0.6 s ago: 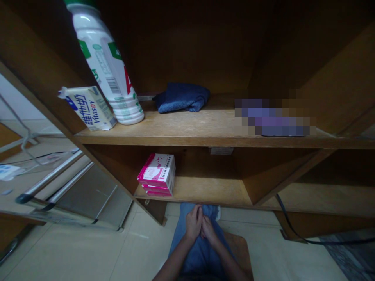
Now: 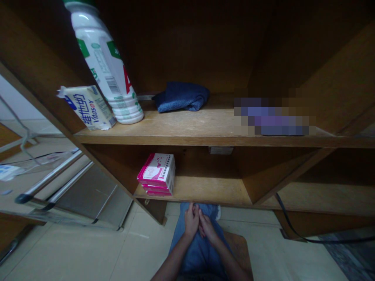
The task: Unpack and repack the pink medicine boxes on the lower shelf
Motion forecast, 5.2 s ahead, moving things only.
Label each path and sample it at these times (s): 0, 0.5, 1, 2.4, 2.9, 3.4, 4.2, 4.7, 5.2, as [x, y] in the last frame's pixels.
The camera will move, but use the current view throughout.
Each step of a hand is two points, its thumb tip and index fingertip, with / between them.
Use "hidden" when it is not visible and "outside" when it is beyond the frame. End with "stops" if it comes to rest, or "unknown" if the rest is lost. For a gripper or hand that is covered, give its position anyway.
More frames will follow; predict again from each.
right hand: [200, 210]/[192, 221] [199, 210]/[194, 224] [228, 190]/[224, 211] [235, 184]/[224, 202] [235, 184]/[223, 203] [234, 184]/[221, 204] [231, 189]/[224, 203] [231, 191]/[226, 204] [228, 191]/[223, 203]

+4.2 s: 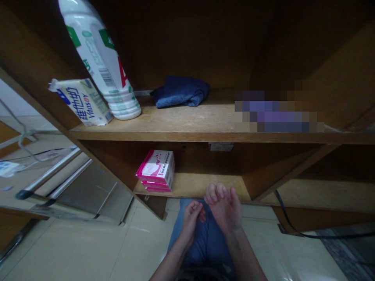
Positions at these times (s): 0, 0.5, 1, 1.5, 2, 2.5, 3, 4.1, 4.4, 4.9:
pink and white medicine box: [155, 164] [155, 164] [155, 164] [155, 164] [156, 164] [188, 167] [197, 175] stops
left hand: [202, 203]/[201, 209] [192, 200]/[191, 206] [190, 207]/[190, 210] [175, 202]/[175, 206] [146, 174]/[145, 175] [183, 179]/[180, 174] [194, 186]/[187, 179] [186, 186]/[186, 180] [188, 188]/[186, 182] [189, 193]/[188, 186]
right hand: [230, 186]/[223, 200] [231, 188]/[225, 201] [227, 188]/[222, 200] [210, 186]/[204, 195] [163, 189]/[168, 168] [201, 181]/[201, 172] [207, 187]/[208, 179] [209, 189]/[208, 186] [209, 189]/[208, 188] [205, 197]/[203, 193]

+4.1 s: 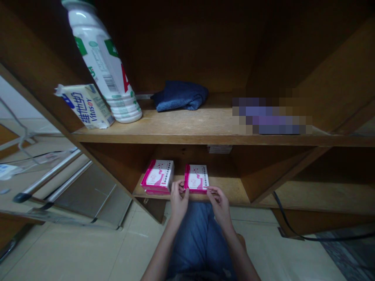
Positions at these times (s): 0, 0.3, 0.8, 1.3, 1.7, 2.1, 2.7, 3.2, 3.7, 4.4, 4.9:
dark brown tray of vials: hidden hidden hidden hidden hidden hidden hidden [199, 198] [208, 191] [220, 182] [220, 181]
left hand: [186, 188]/[185, 182] [187, 190]/[185, 184] [189, 195]/[187, 189] [189, 190]/[189, 181] [184, 191]/[189, 181] [206, 173]/[202, 164] [208, 173]/[200, 159] [205, 172]/[196, 162] stops
right hand: [208, 191]/[207, 189] [208, 191]/[207, 190] [204, 199]/[203, 196] [198, 212]/[198, 194] [212, 203]/[211, 193] [202, 199]/[199, 196] [202, 195]/[199, 193] [200, 202]/[200, 202] unknown

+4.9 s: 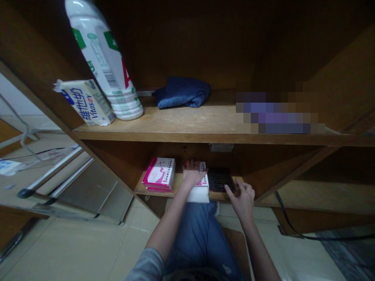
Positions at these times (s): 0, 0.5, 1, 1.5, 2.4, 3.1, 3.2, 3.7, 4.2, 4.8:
pink and white medicine box: [197, 175] [197, 175] [197, 176] [197, 175] [197, 175] [197, 175] [198, 175] [196, 191] stops
pink and white medicine box: [160, 172] [160, 172] [160, 172] [160, 172] [160, 172] [160, 172] [160, 172] [160, 172] [160, 171] [193, 168]
folded white paper leaflet: hidden hidden hidden [198, 193] [219, 199] [237, 182] [238, 182] [241, 191] stops
left hand: [206, 169]/[198, 162] [207, 168]/[198, 163] [207, 168]/[198, 161] [207, 167]/[198, 162] [206, 169]/[198, 162] [207, 169]/[199, 162] [207, 169]/[199, 161] [180, 162]/[173, 153] [161, 168]/[153, 162] [190, 169]/[184, 167]
right hand: [226, 186]/[231, 181] [187, 204]/[189, 188] [187, 199]/[190, 189] [190, 201]/[190, 190] [231, 198]/[230, 194] [241, 196]/[242, 191] [243, 196]/[244, 190] [194, 198]/[192, 191] [164, 198]/[170, 177] [201, 190]/[205, 175]

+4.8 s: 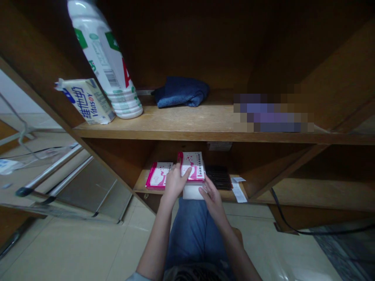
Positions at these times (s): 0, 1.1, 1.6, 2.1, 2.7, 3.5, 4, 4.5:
folded white paper leaflet: [238, 189] [235, 177] stops
left hand: [189, 168]/[182, 165] [193, 170]/[186, 169] [199, 163]/[192, 151] [206, 159]/[197, 156] stops
right hand: [199, 188]/[203, 173] [227, 184]/[234, 174] [197, 196]/[197, 184] [204, 187]/[202, 179] [188, 200]/[186, 191] [204, 194]/[205, 183] [205, 185]/[200, 183] [204, 185]/[197, 185]

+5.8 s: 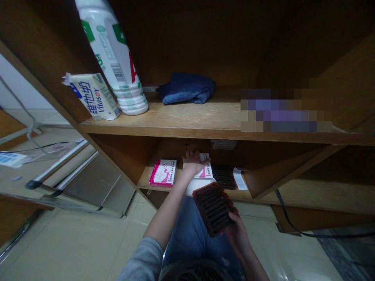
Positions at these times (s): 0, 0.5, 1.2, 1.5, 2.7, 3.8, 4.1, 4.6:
dark brown tray of vials: [213, 195] [236, 175] [228, 172] [226, 171] [220, 170] stops

